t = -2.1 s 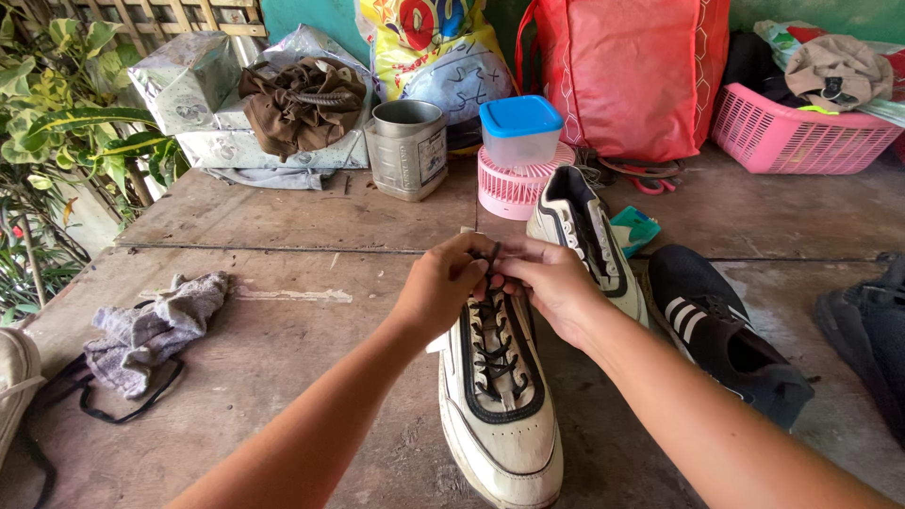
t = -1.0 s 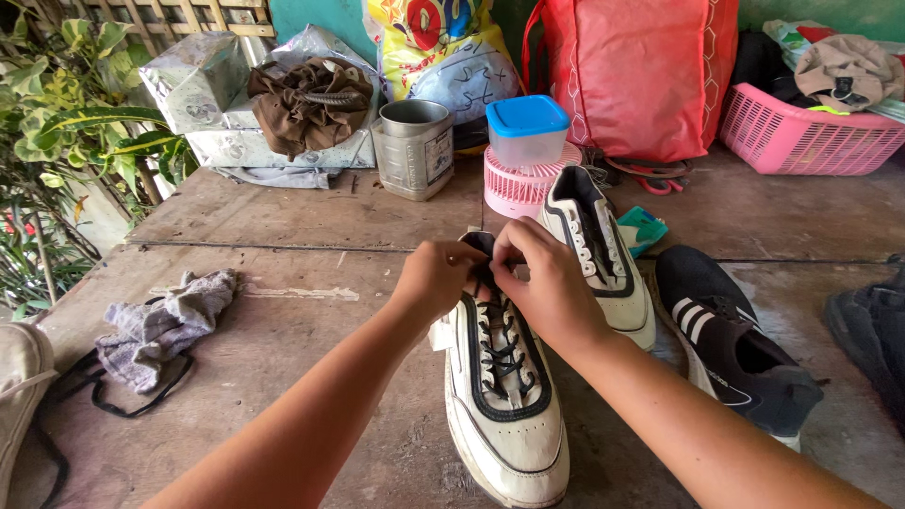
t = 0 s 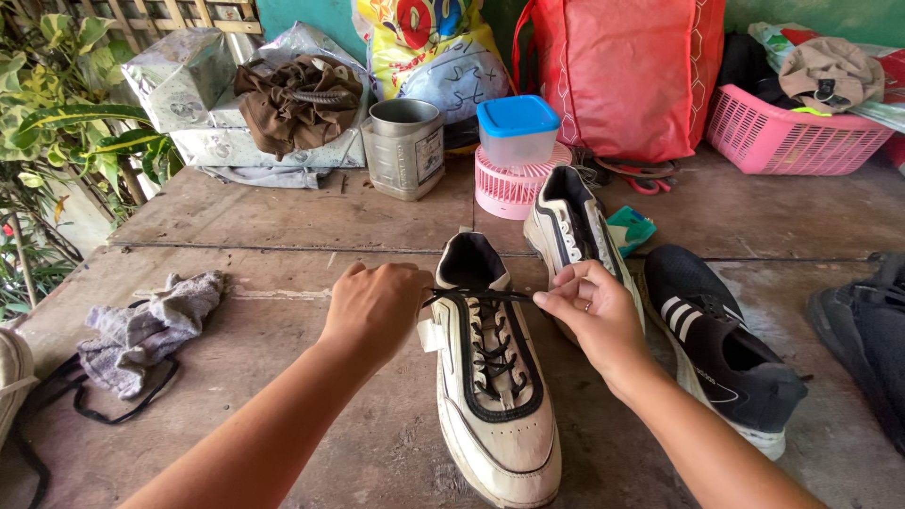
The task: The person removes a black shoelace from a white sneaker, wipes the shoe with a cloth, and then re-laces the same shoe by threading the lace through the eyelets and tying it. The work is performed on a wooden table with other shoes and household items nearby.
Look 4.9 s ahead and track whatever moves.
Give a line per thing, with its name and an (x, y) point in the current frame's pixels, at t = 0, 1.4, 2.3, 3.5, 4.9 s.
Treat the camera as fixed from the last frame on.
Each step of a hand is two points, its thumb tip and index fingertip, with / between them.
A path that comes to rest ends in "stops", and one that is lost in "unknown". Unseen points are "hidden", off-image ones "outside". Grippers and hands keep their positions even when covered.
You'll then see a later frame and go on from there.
white sneaker with black trim: (493, 373) (462, 358) (786, 300) (818, 376) (693, 317)
white sneaker with black trim: (583, 240) (583, 240) (583, 240) (583, 240) (473, 240)
black shoelace: (484, 300) (480, 324) (732, 223) (715, 324) (715, 324)
left hand: (402, 280)/(400, 313) (454, 293)/(447, 305) (715, 171)/(714, 185) (797, 294)/(787, 288) (461, 254)/(441, 218)
right hand: (541, 299)/(557, 288) (490, 449)/(538, 326) (858, 424)/outside (829, 475)/outside (514, 285)/(535, 231)

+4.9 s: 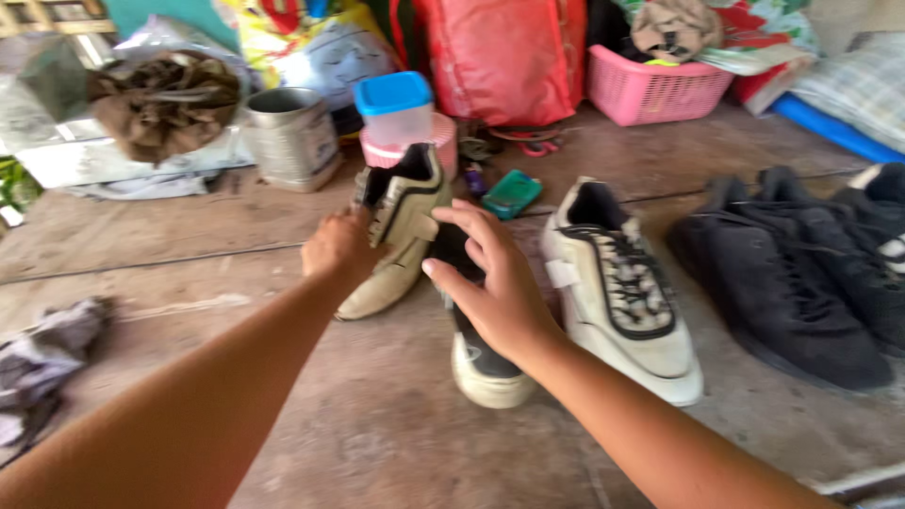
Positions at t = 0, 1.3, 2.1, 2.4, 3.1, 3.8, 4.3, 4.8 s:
white sneaker with black trim: (396, 233) (197, 346) stops
black shoelace: hidden (205, 279) (175, 266) (193, 406) (200, 384) (170, 416) (290, 216) (290, 261)
grey cloth rag: (45, 368) (45, 368) (45, 368) (36, 376) (95, 302) (94, 344) (67, 317) (32, 293)
left hand: (393, 249)/(369, 217) (202, 295)/(203, 304) (159, 255)/(174, 271) (155, 350)/(135, 311) (216, 244)/(237, 218) (217, 238)/(244, 262) (209, 231)/(217, 263) (194, 215)/(183, 253)
right hand: (435, 270)/(449, 218) (302, 240)/(314, 268) (234, 272)/(251, 289) (276, 362)/(298, 321) (266, 236)/(243, 229) (278, 259)/(258, 225) (339, 197)/(343, 187) (336, 250)/(348, 239)

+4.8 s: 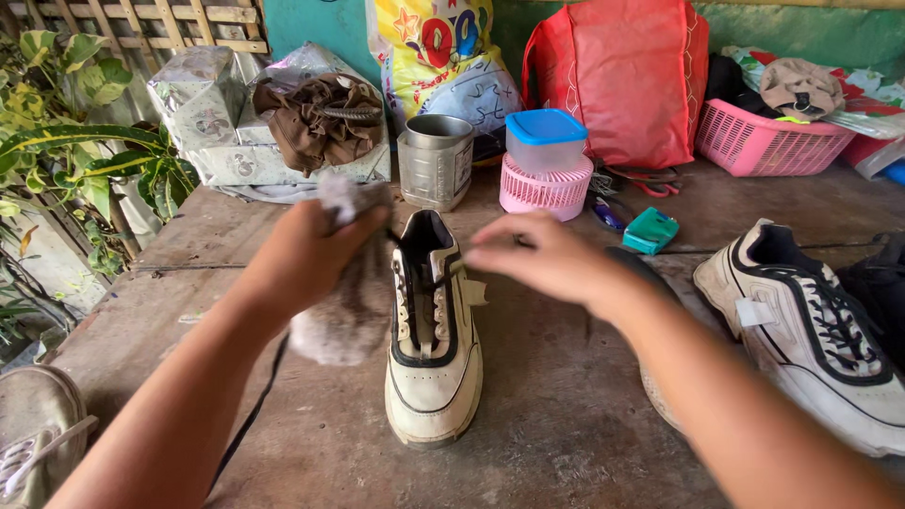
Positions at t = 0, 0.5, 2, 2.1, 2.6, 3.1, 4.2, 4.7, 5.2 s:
black shoelace: (450, 271) (510, 289) (506, 399) (508, 396) (549, 322) (558, 312) (500, 284) (544, 271) (596, 287)
grey cloth rag: (346, 283) (376, 290) (454, 252) (454, 255) (450, 227) (480, 240) (415, 238) (427, 236) (370, 262)
left hand: (379, 221)/(354, 257) (403, 212)/(386, 237) (493, 194)/(476, 202) (489, 199)/(462, 206) (435, 166)/(454, 181) (507, 206)/(491, 212) (440, 208)/(440, 202) (456, 210)/(450, 204) (378, 239)/(380, 217)
right hand: (489, 264)/(491, 253) (519, 197)/(516, 200) (535, 186)/(529, 186) (578, 176)/(571, 177) (532, 193)/(524, 195) (547, 195)/(539, 196) (498, 236)/(495, 246) (520, 180)/(541, 203) (756, 168)/(756, 191)

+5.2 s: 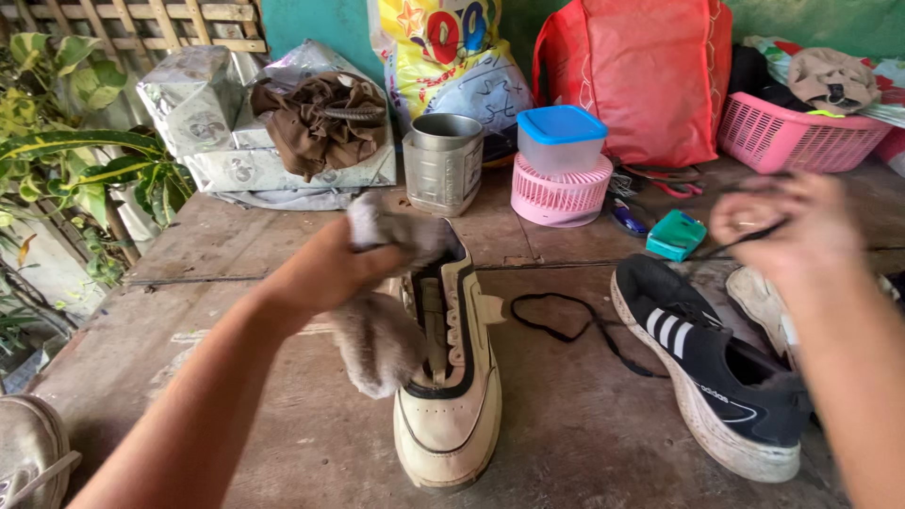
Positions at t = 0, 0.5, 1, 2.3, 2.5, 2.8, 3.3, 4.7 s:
black shoelace: (622, 304) (572, 294) (535, 313) (461, 291) (450, 312) (407, 290) (308, 347) (307, 374)
grey cloth rag: (385, 290) (249, 283) stops
left hand: (391, 256)/(393, 230) (331, 167)/(296, 125) (499, 250)/(501, 255) (402, 301)/(419, 299) (461, 319)/(463, 317) (326, 280)/(328, 285) (432, 324)/(440, 317) (429, 368)/(427, 360)
right hand: (797, 176)/(799, 202) (552, 209)/(543, 229) (506, 223)/(490, 230) (506, 288)/(495, 298) (466, 310)/(451, 312) (518, 304)/(502, 303) (444, 326)/(446, 322) (459, 360)/(458, 356)

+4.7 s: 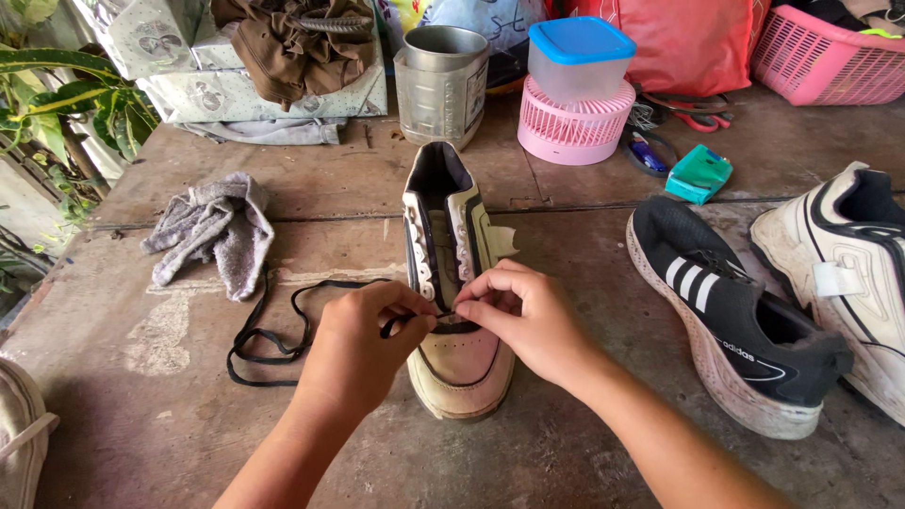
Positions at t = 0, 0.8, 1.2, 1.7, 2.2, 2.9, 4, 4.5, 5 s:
black shoelace: (290, 328) (291, 327) (287, 323) (287, 322) (293, 324) (428, 310) (419, 305) (474, 310) (471, 303)
left hand: (428, 321)/(426, 313) (431, 314)/(425, 309) (427, 311)/(420, 302) (430, 314)/(426, 303) (451, 324)/(451, 297) (432, 323)/(422, 310) (285, 211)/(286, 208) (437, 278)/(437, 266) (445, 304)/(452, 280)
right hand: (461, 313)/(460, 307) (464, 317)/(462, 309) (464, 315)/(463, 308) (464, 314)/(469, 312) (485, 307)/(490, 307) (519, 294)/(521, 284) (586, 240)/(565, 263) (503, 276)/(490, 276) (489, 294)/(496, 287)

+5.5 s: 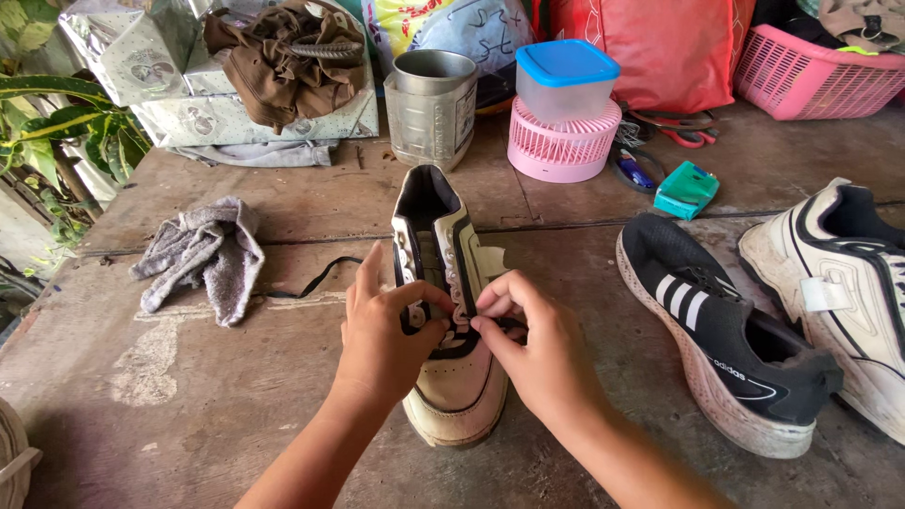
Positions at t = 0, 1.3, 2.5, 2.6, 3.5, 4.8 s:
black shoelace: (464, 325) (433, 321) (432, 318) (430, 317) (365, 286) (395, 317)
left hand: (444, 332)/(448, 301) (401, 45)/(404, 47) (437, 214)/(438, 200) (425, 200)/(416, 165) (261, 148)/(272, 146) (394, 304)/(391, 316)
right hand: (475, 323)/(485, 312) (470, 331)/(483, 301) (469, 331)/(481, 299) (468, 332)/(483, 302) (435, 325)/(437, 311) (434, 324)/(429, 300)

